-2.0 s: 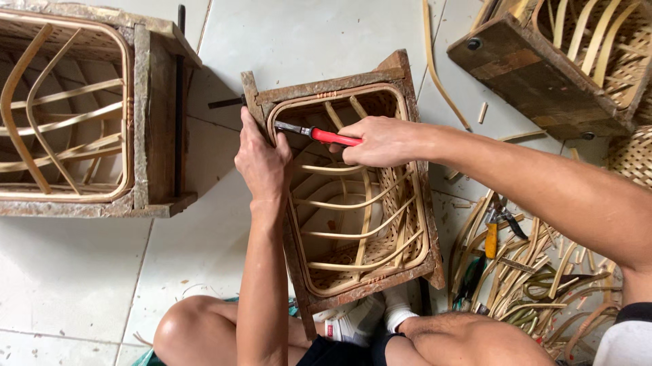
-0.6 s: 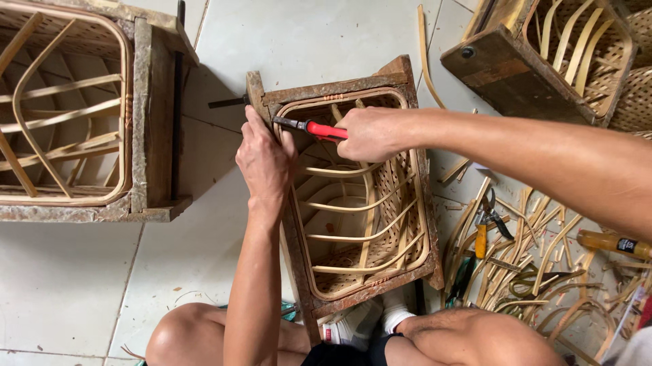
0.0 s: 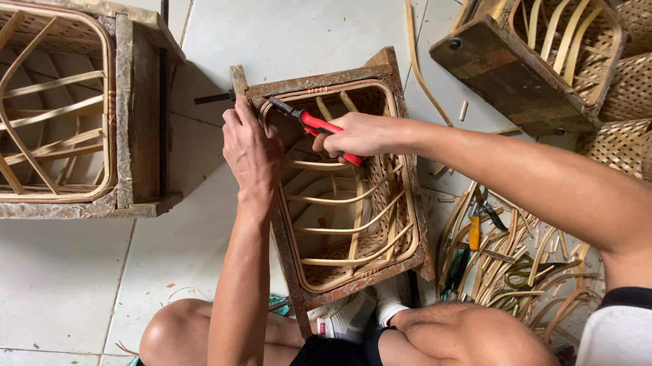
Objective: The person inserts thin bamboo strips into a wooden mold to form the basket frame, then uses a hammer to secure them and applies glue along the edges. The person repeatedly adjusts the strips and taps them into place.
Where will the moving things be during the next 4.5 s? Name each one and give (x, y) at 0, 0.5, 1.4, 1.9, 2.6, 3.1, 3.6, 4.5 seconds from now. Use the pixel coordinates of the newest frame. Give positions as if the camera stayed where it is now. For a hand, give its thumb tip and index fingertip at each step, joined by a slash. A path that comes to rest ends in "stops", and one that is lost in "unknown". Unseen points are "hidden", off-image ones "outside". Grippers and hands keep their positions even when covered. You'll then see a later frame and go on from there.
red-handled pliers: (314, 123) (312, 121) (348, 151) (312, 150) (466, 219) (470, 233) (433, 204) (424, 207)
left hand: (266, 127)/(238, 94) (268, 122)/(238, 93) (275, 195)/(255, 167) (271, 164)/(251, 144) (282, 305)/(275, 293) (303, 302)/(319, 283) (270, 292)/(254, 273) (233, 267)/(231, 258)
right hand: (328, 147)/(321, 150) (329, 142)/(330, 150) (354, 163)/(345, 167) (334, 158)/(339, 157) (431, 220)/(435, 217) (428, 237)/(451, 220) (411, 212)/(423, 195) (468, 147)/(475, 145)

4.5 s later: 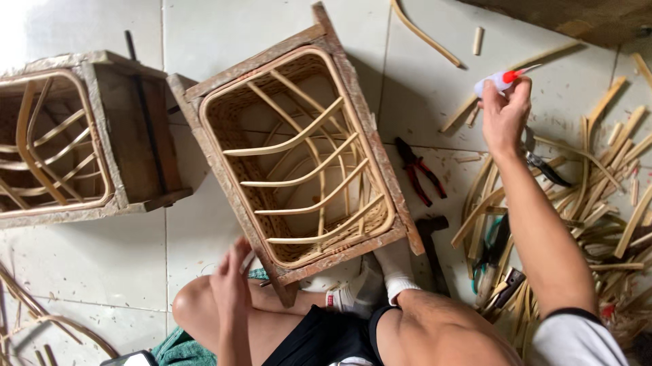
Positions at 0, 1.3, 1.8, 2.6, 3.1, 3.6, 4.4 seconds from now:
small white glue bottle with red cap: (495, 83) (266, 67) (286, 57) (337, 38) (333, 39) (374, 65) (375, 110)
left hand: (235, 247)/(240, 238) (234, 125)/(189, 98) (233, 127)/(188, 98) (230, 131)/(187, 101) stops
right hand: (484, 79)/(496, 73) (283, 76)/(274, 50) (303, 64)/(292, 40) (345, 47)/(341, 21) (345, 47)/(338, 22) (369, 83)/(381, 60) (375, 108)/(382, 124)

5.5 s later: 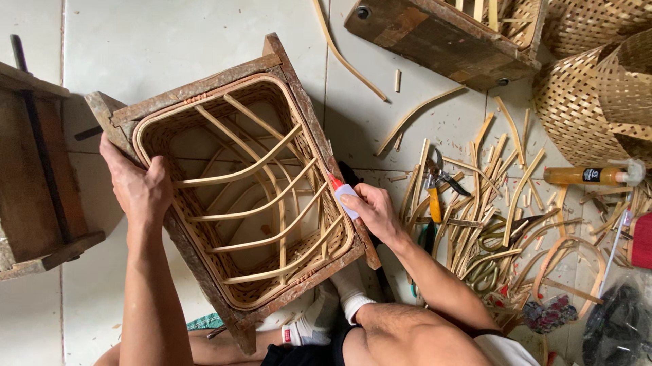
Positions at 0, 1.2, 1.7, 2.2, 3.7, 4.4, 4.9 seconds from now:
small white glue bottle with red cap: (346, 197) (382, 260) (369, 252) (354, 258) (334, 266) (305, 277) (317, 275)
left hand: (157, 160)/(104, 128) (180, 231)/(154, 213) (247, 307)/(215, 286) (252, 303)/(218, 284) (263, 293)/(218, 272) stops
right hand: (346, 198)/(348, 207) (379, 273)/(384, 250) (376, 262)/(370, 239) (364, 267)/(354, 246) (338, 271)/(332, 253) (312, 285)/(303, 266) (324, 281)/(318, 264)

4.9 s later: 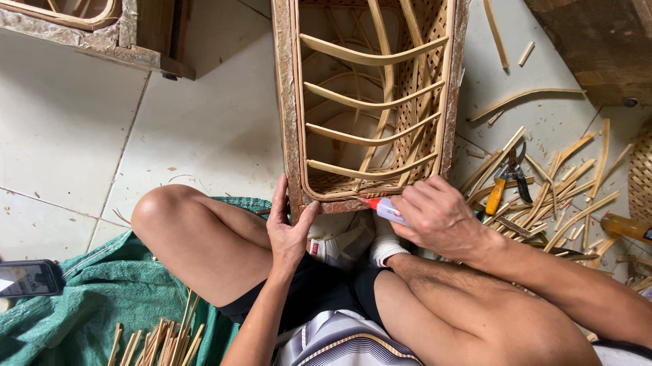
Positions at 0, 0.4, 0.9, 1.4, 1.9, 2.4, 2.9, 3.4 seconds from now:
small white glue bottle with red cap: (389, 210) (365, 192) (320, 139) (312, 120) (310, 92) (308, 44) (310, 16) outside
left hand: (314, 205)/(284, 174) (306, 202)/(284, 175) (304, 196)/(285, 174) (303, 198)/(285, 176) (302, 200)/(285, 179) (302, 202)/(285, 180) stops
right hand: (392, 219)/(397, 200) (370, 203)/(368, 176) (332, 134)/(315, 123) (319, 107)/(313, 99) (315, 80)/(306, 71) (311, 22)/(307, 13) outside outside

